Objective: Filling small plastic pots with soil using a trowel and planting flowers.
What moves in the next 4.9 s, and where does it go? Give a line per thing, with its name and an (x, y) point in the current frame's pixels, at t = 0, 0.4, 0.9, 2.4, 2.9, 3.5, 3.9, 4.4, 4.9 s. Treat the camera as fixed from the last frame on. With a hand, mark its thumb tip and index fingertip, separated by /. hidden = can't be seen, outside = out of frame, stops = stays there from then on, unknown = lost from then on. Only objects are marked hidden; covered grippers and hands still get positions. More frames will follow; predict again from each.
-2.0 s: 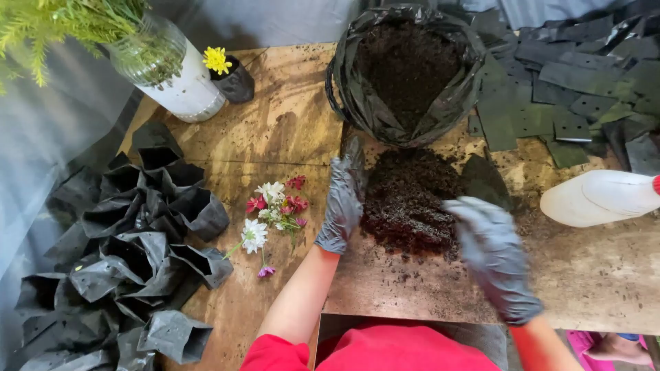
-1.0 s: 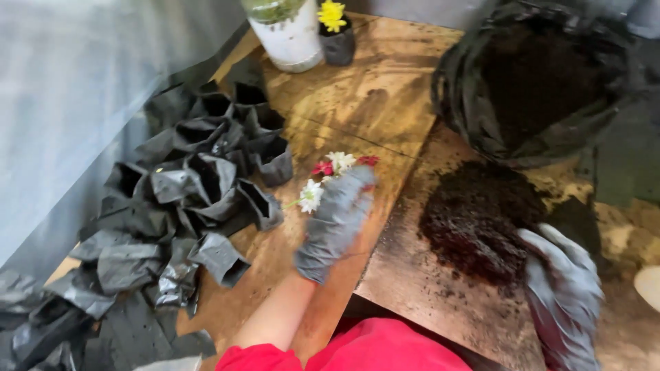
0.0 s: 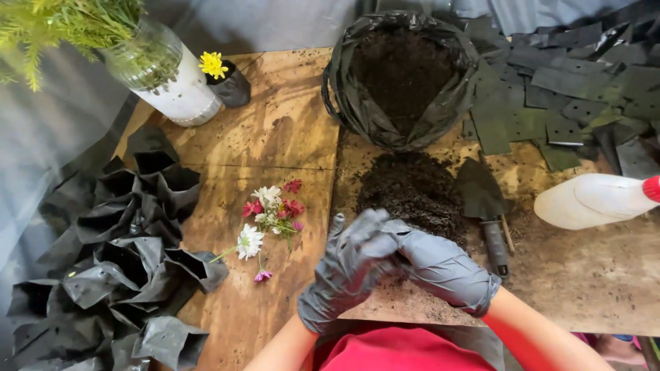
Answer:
small black plastic pot bag: (384, 253) (384, 240) (366, 236) (364, 225) (391, 207) (388, 203) (392, 210) (354, 186) (349, 184)
metal garden trowel: (487, 209) (487, 209) (493, 200) (480, 242) (476, 224) (491, 209) (421, 199) (501, 192) (470, 219)
left hand: (385, 255)/(392, 235) (395, 249)/(382, 223) (387, 249)/(377, 225) (385, 243)/(346, 203) (407, 217)/(368, 185) (394, 220)/(365, 196) (355, 201)/(366, 180) (374, 200)/(343, 176) (364, 195)/(333, 173)
right hand: (379, 264)/(369, 240) (446, 252)/(435, 233) (514, 236)/(507, 209) (523, 256)/(519, 259) (511, 239)/(509, 240) (544, 198)/(533, 208) (419, 186)/(449, 204) (530, 228)/(531, 214) (464, 224)/(456, 195)

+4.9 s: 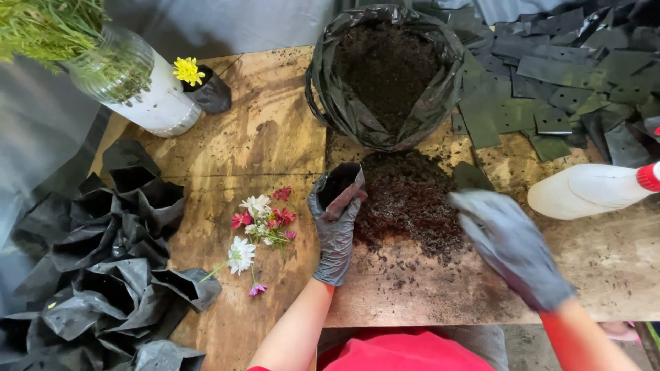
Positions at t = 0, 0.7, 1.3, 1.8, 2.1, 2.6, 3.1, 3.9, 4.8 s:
small black plastic pot bag: (342, 190) (343, 192) (345, 193) (344, 193) (345, 193) (342, 195) (317, 184) (337, 210) (339, 214)
metal garden trowel: (471, 180) (471, 180) (471, 180) (471, 180) (471, 180) (471, 180) (497, 223) (419, 268) (477, 299)
left hand: (360, 201)/(326, 180) (331, 202)/(330, 185) (343, 202)/(324, 183) (354, 202)/(325, 183) (363, 201)/(331, 181) (367, 204)/(364, 195) (339, 195)/(301, 177) (361, 226)/(322, 202) (358, 228)/(320, 205)
right hand: (464, 226)/(454, 195) (384, 149)/(387, 150) (403, 139)/(406, 123) (408, 143)/(406, 119) (407, 136)/(415, 130) (487, 216)/(478, 195) (527, 258)/(516, 225) (446, 299)/(435, 275) (522, 316)/(497, 302)

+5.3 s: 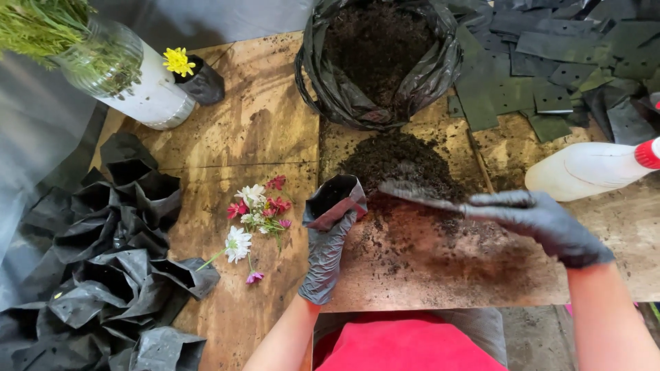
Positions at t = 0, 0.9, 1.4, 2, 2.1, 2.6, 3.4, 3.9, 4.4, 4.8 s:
small black plastic pot bag: (335, 202) (396, 231) (409, 221) (414, 218) (414, 219) (412, 220) (408, 220) (408, 224) (392, 244) (376, 256)
metal garden trowel: (445, 204) (509, 226) (496, 215) (471, 189) (473, 190) (483, 195) (459, 238) (461, 218) (477, 238) (475, 198)
left hand: (352, 214)/(326, 193) (402, 244)/(371, 204) (392, 240)/(386, 203) (399, 216)/(391, 200) (391, 207)/(390, 202) (391, 202)/(390, 201) (398, 200)/(397, 208) (405, 215)/(396, 190) (365, 248)/(372, 246) (392, 299)/(341, 233)
right hand: (489, 215)/(470, 207) (549, 261)/(553, 243) (534, 244)/(536, 236) (511, 216)/(512, 207) (517, 215)/(515, 207) (541, 219)/(538, 206) (528, 226)/(518, 217) (551, 194)/(530, 219) (542, 234)/(529, 231) (554, 201)/(534, 200)

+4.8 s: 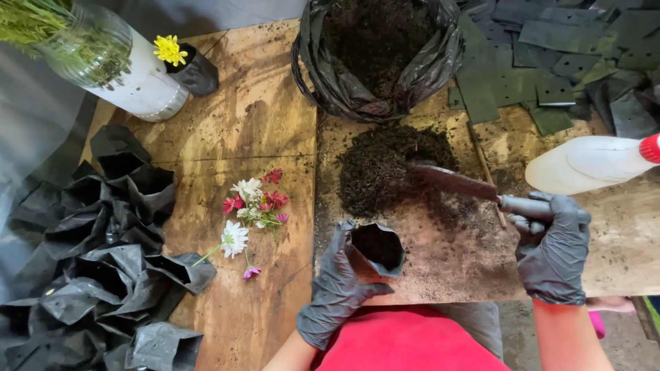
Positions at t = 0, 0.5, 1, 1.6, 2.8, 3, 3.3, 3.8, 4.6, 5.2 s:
small black plastic pot bag: (375, 250) (336, 250) (382, 222) (397, 218) (394, 220) (397, 218) stops
metal garden trowel: (483, 193) (412, 234) (457, 185) (489, 220) (484, 204) (497, 224) (459, 228) (505, 188) (467, 198) (466, 229)
left hand: (391, 293)/(340, 227) (357, 262)/(306, 231) (396, 240)/(355, 197) (386, 238)/(363, 200) (378, 223)/(363, 227) (377, 217)/(372, 210) (378, 213)/(375, 204) (375, 211)/(372, 209) stops
right hand: (558, 195)/(536, 193) (452, 238)/(440, 237) (519, 191)/(500, 187) (522, 247)/(517, 240) (533, 235)/(530, 223) (572, 257)/(566, 245) (502, 258)/(496, 264) (533, 233)/(532, 224) (510, 221)/(509, 210) (515, 276)/(492, 270)

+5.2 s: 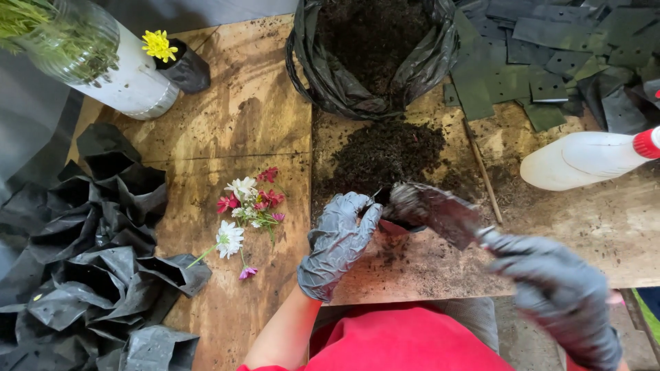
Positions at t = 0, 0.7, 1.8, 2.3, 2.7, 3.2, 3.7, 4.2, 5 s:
small black plastic pot bag: (397, 213) (388, 214) (379, 212) (385, 213) (383, 213) (378, 211) (370, 216) (369, 220) (383, 215)
metal garden trowel: (466, 227) (451, 171) stops
thin wooden stick: (483, 171) (483, 171) (402, 221) (391, 221) (386, 207) (396, 211) (386, 204) (391, 229) (416, 226)
left hand: (376, 206)/(373, 206) (366, 209)/(359, 208) (372, 219)/(358, 227) (370, 212)/(362, 222) (370, 208)/(367, 220) (376, 238)/(374, 233) (392, 242)/(381, 228) (380, 248)/(334, 196) (369, 200)/(379, 192)
right hand: (513, 273)/(490, 267) (490, 218)/(491, 203) (411, 218)/(411, 224) (392, 210)/(391, 222) (386, 204)/(387, 208) (386, 199)/(390, 211) (374, 204)/(387, 213) (391, 221)/(391, 223) (427, 226)/(420, 227)

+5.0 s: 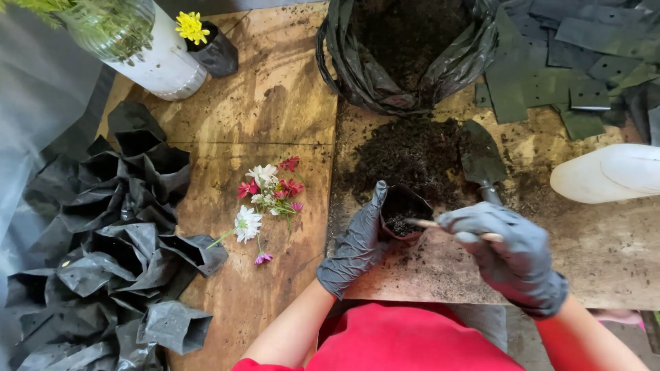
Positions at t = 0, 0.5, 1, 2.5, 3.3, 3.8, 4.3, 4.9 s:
small black plastic pot bag: (405, 213) (405, 215) (406, 214) (422, 213) (423, 210) stops
metal garden trowel: (484, 173) (484, 173) (484, 173) (510, 163) (491, 188) (522, 223) (499, 224) (443, 202)
thin wooden stick: (445, 228) (430, 210) (440, 227) (553, 160) stops
left hand: (392, 198)/(402, 190) (410, 236)/(387, 181) (413, 226)/(390, 184) (429, 239)/(398, 180) (407, 197)/(412, 188) (409, 238)/(417, 225) (401, 237)/(416, 228) (401, 238)/(418, 230)
right hand: (455, 229)/(447, 229) (434, 213)/(429, 217) (443, 226)/(436, 228) (531, 203)/(527, 158) (505, 213)/(492, 184) (574, 270)/(543, 223) (543, 251)/(513, 222) (431, 220)/(421, 187)

